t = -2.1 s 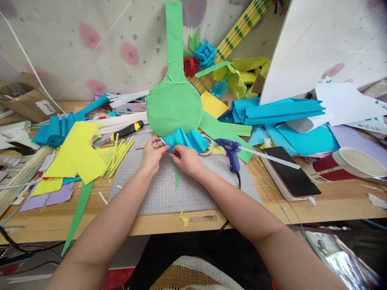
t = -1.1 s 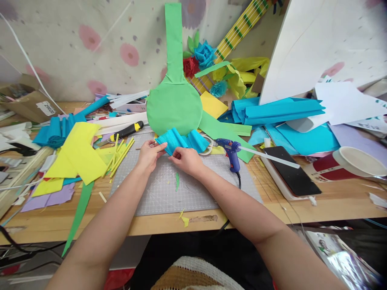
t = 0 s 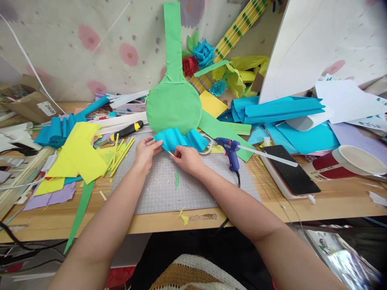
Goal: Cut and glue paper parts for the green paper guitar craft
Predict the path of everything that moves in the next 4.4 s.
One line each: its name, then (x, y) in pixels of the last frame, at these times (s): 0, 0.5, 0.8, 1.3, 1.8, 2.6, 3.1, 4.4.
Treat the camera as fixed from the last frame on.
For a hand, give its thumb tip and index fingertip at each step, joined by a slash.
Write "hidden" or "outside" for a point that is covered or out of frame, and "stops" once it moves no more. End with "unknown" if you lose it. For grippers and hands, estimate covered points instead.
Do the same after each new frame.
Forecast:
small blue crepe paper strip: (180, 140) (168, 138) (165, 143) (164, 141) (163, 143) (171, 144) (177, 141) (180, 139)
short wooden stick: (171, 154) (172, 135) (177, 131) (185, 132) (185, 121) (164, 121) (166, 129) (146, 142)
left hand: (162, 142)/(153, 139) (139, 136)/(131, 132) (132, 137)/(123, 132) (134, 135)/(124, 132) (129, 131)/(131, 134) (169, 150)/(164, 142) (168, 144)/(163, 145) (139, 141)/(138, 140)
right hand: (172, 157)/(175, 158) (176, 147)/(176, 150) (179, 144)/(178, 147) (190, 140)/(191, 141) (191, 129)/(190, 132) (173, 130)/(174, 130) (171, 140)/(172, 141) (181, 149)/(180, 141)

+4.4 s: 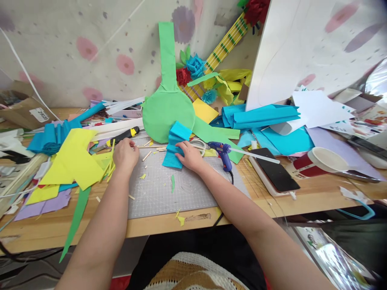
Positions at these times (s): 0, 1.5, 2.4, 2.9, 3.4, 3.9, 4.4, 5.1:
short wooden stick: (143, 147) (157, 145) (157, 146) (157, 146) hidden hidden hidden hidden
large blue crepe paper sheet: (260, 116) (260, 116) (260, 116) (257, 114) (250, 118) (242, 125) (235, 129) (228, 131)
left hand: (136, 146)/(135, 145) (154, 145)/(152, 142) (150, 145)/(149, 144) (150, 145)/(149, 144) (149, 141)/(148, 138) (216, 146)/(213, 144) (210, 136)/(206, 133) (198, 149)/(196, 147)
right hand: (177, 153)/(175, 146) (178, 149)/(177, 149) (239, 120)/(238, 116) (248, 121)/(246, 117) (215, 119)/(213, 113) (193, 127)/(191, 123) (238, 130)/(240, 125) (260, 122)/(255, 123)

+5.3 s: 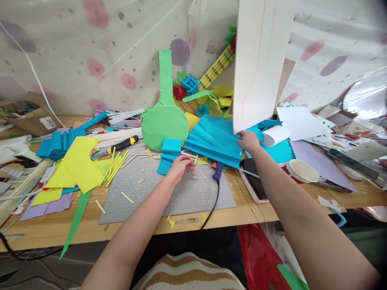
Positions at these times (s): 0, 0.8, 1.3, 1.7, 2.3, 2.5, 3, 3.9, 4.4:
large blue crepe paper sheet: (216, 141) (217, 137) (235, 102) (269, 95) (254, 101) (246, 104) (244, 107) (246, 111) (246, 111)
large white foam board: (262, 63) (266, 61) (272, 75) stops
white crepe paper roll: (117, 136) (117, 136) (117, 136) (117, 136) (117, 136) (117, 136) (117, 136) (117, 129) (127, 126)
left hand: (192, 161)/(191, 159) (187, 159)/(186, 157) (201, 147)/(197, 146) (196, 149)/(193, 148) (173, 152)/(170, 148) (172, 156)/(170, 151) (146, 155)/(143, 150) (114, 127)/(114, 125) (138, 136)/(136, 135)
right hand: (241, 140)/(237, 135) (242, 130)/(241, 130) (245, 116)/(245, 113) (269, 115)/(267, 110) (244, 121)/(250, 118) (235, 129)/(247, 127) (223, 132)/(228, 130) (187, 154)/(193, 160) (184, 155)/(187, 160)

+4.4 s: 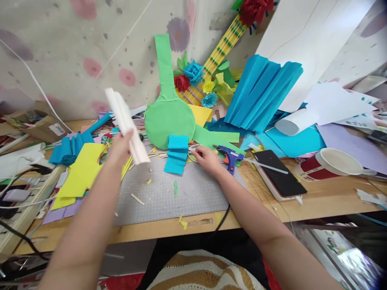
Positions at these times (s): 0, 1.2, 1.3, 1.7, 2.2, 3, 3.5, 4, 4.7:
short wooden stick: hidden hidden hidden hidden hidden (145, 155) (139, 167) (141, 157) (176, 160)
white crepe paper roll: (128, 126) (152, 150) (152, 150) (104, 145) (92, 150) (81, 155) (76, 160) (85, 159) (152, 150)
left hand: (140, 135)/(139, 135) (156, 160)/(150, 153) (154, 160)/(147, 153) (124, 154)/(113, 153) (115, 159)/(102, 158) (109, 159)/(93, 159) (105, 161)/(88, 160) (111, 159)/(98, 155) (152, 160)/(149, 151)
right hand: (192, 151)/(195, 157) (173, 159)/(177, 157) (174, 160)/(178, 158) (194, 155)/(193, 154) (161, 158)/(161, 158) (155, 157)/(155, 155) (145, 158)/(144, 159) (153, 159)/(150, 158) (174, 171)/(178, 168)

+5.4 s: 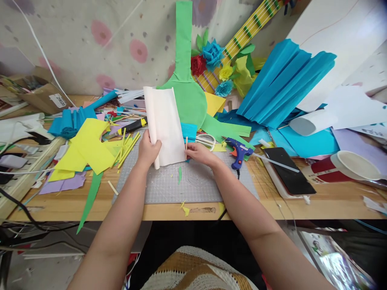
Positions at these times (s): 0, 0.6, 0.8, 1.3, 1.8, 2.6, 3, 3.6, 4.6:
short wooden stick: (186, 145) (186, 145) (187, 145) (185, 145) (184, 145) (178, 143) (186, 137) (172, 129) hidden
white crepe paper roll: (165, 126) (166, 125) (167, 124) (164, 124) (164, 126) (164, 135) (168, 144) (165, 138) (168, 145)
left hand: (159, 142)/(157, 133) (158, 139)/(152, 130) (157, 137)/(149, 129) (152, 136)/(145, 127) (154, 137)/(145, 127) (173, 138)/(172, 127) (183, 139)/(187, 136) (171, 130)/(172, 131) (175, 132)/(174, 136)
right hand: (185, 153)/(183, 154) (182, 152)/(184, 152) (182, 151)/(185, 151) (180, 152)/(185, 152) (178, 151)/(187, 151) (180, 147)/(183, 148) (182, 142)/(186, 143) (286, 157)/(278, 147) (234, 155)/(243, 144)

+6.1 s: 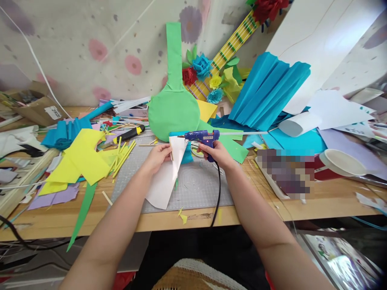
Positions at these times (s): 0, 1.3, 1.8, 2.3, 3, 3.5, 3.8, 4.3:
short wooden stick: (170, 150) (166, 144) (157, 142) (159, 143) (162, 158) (164, 169) (164, 150) (186, 152)
white crepe paper roll: (166, 172) (164, 169) (167, 169) (163, 168) (169, 156) (158, 163) (161, 167) (158, 166)
blue hot glue gun: (204, 139) (233, 150) stops
left hand: (175, 148)/(176, 147) (171, 148)/(172, 142) (168, 149)/(162, 147) (166, 152)/(162, 151) (168, 163)/(171, 163) (162, 173)/(165, 172) (166, 154)/(167, 150) (182, 158)/(188, 154)
right hand: (199, 144)/(199, 149) (229, 163)/(241, 154) (195, 158)/(200, 158) (189, 145)/(192, 140) (188, 143)/(186, 141) (185, 154)/(186, 153) (188, 155)/(188, 156) (189, 157)/(186, 155)

